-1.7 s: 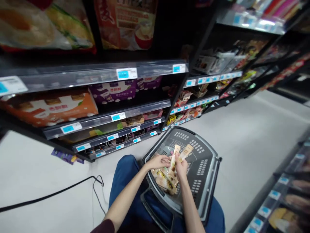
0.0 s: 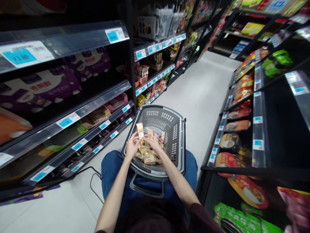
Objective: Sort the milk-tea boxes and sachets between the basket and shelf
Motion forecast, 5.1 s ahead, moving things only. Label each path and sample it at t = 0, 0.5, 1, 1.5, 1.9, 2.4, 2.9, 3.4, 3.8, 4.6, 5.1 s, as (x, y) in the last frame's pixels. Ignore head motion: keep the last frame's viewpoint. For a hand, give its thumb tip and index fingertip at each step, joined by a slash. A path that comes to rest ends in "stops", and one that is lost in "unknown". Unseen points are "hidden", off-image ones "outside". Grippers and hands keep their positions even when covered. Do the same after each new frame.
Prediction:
beige milk-tea sachet: (141, 133) (142, 133) (141, 134) (141, 135) (142, 135) (142, 135) (145, 132) (145, 132) (147, 131) (145, 136) (150, 136)
beige milk-tea sachet: (150, 135) (150, 135) (151, 135) (152, 135) (151, 135) (151, 135) (153, 134) (155, 134) (158, 134) (160, 134) (161, 135)
left hand: (141, 139)/(138, 131) (141, 138)/(141, 135) (140, 138)/(141, 136) (140, 137)/(142, 138) (141, 137)/(141, 138) (141, 138)/(141, 137) (144, 144)/(141, 140) (143, 140)/(144, 137) (144, 141)/(144, 137) (141, 139)/(139, 139) (150, 142)/(147, 141)
right hand: (142, 138)/(144, 137) (143, 137)/(144, 139) (144, 137)/(144, 138) (144, 137)/(145, 138) (144, 137)/(144, 138) (144, 136)/(144, 138) (147, 133)/(147, 136) (145, 134)/(148, 133) (148, 133)/(150, 133) (150, 132)/(152, 136) (152, 132)/(152, 132)

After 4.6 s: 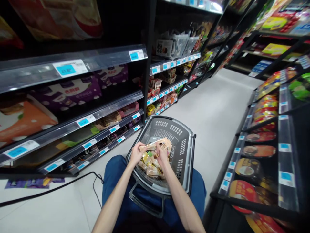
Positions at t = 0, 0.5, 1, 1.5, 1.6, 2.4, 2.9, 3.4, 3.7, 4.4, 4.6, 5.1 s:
beige milk-tea sachet: (151, 145) (156, 145) (142, 148) hidden hidden hidden hidden hidden hidden hidden hidden hidden
beige milk-tea sachet: (166, 145) (167, 146) (161, 144) (156, 144) (155, 143) (161, 142) (156, 148) (157, 147) (155, 144) (152, 142) stops
left hand: (147, 147)/(145, 147) (155, 151)/(152, 150) (142, 151)/(142, 147) (102, 127)/(104, 122) (104, 125)/(105, 119) (144, 142)/(144, 140) (154, 155)/(153, 155) (152, 152)/(152, 157) (148, 149)/(148, 149) (150, 150)/(146, 147) (149, 150)/(148, 147) (146, 149)/(149, 141)
right hand: (156, 141)/(157, 146) (158, 142)/(159, 142) (151, 143)/(152, 142) (150, 144)/(148, 143) (150, 144)/(148, 143) (163, 137)/(154, 141) (164, 137)/(158, 139) (163, 137)/(159, 138) (156, 139)/(154, 139) (150, 147)/(150, 143) (150, 146)/(150, 143) (146, 147)/(150, 145)

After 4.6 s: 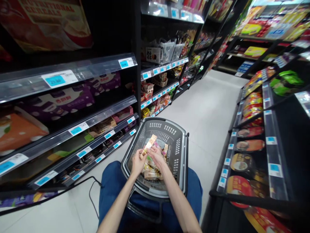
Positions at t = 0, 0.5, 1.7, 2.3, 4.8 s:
beige milk-tea sachet: (148, 146) (147, 145) (109, 141) hidden hidden
left hand: (146, 154)/(144, 152) (143, 154)/(146, 146) (108, 144)/(115, 140) (102, 134)/(100, 132) (138, 149)/(142, 147)
right hand: (146, 151)/(147, 147) (143, 152)/(146, 149) (137, 161)/(135, 161) (137, 161)/(136, 161) (149, 143)/(149, 143)

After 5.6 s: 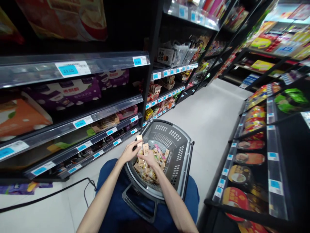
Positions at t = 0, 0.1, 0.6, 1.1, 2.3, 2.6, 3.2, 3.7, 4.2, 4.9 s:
beige milk-tea sachet: (140, 145) (140, 146) (138, 147) (138, 147) (143, 145) (141, 145) (146, 142) (148, 145) stops
beige milk-tea sachet: (146, 150) (145, 151) (143, 153) (143, 153) (144, 153) (143, 154) (152, 148) (153, 148) (155, 148) (157, 147)
left hand: (140, 147)/(142, 139) (139, 147)/(140, 137) (136, 144)/(137, 137) (136, 144)/(137, 137) (140, 150)/(139, 142) (139, 149)/(138, 141) (140, 148)/(141, 145) (142, 150)/(144, 147) stops
right hand: (137, 156)/(141, 155) (136, 156)/(141, 156) (135, 159)/(139, 159) (135, 158)/(139, 158) (137, 158)/(139, 154) (135, 160)/(137, 156) (141, 149)/(142, 148) (144, 147)/(145, 147) unknown

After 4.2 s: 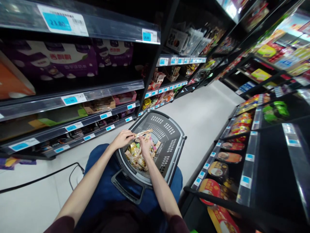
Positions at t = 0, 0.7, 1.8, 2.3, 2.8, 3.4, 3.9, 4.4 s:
beige milk-tea sachet: (142, 134) (142, 135) (138, 135) (144, 135) (146, 134) (147, 136) (146, 136) (104, 115)
left hand: (135, 137)/(137, 136) (135, 137)/(137, 137) (134, 135)/(136, 135) (133, 135)/(134, 136) (135, 140)/(136, 140) (135, 141)/(134, 141) (134, 140)/(135, 139) (99, 122)/(97, 120)

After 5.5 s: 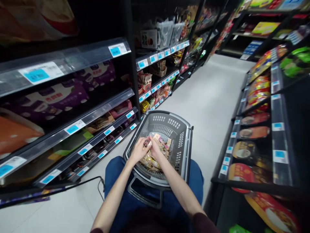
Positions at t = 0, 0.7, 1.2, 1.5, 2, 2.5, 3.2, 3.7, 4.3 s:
beige milk-tea sachet: (155, 140) (156, 141) (156, 138) (156, 137) (156, 137) (159, 137) (160, 136) (159, 131) (151, 128)
left hand: (148, 145)/(148, 140) (154, 153)/(151, 156) (154, 149)/(150, 151) (153, 146)/(151, 147) (153, 147)/(151, 148) (154, 150)/(153, 145) (155, 149)/(153, 149) (154, 140)/(154, 149) (139, 131)/(139, 128)
right hand: (150, 133)/(148, 138) (161, 130)/(153, 132) (161, 129)/(153, 130) (161, 128)/(153, 128) (161, 128)/(153, 129) (165, 128)/(157, 128) (167, 128)/(160, 127) (163, 125)/(159, 124) (156, 128)/(156, 129)

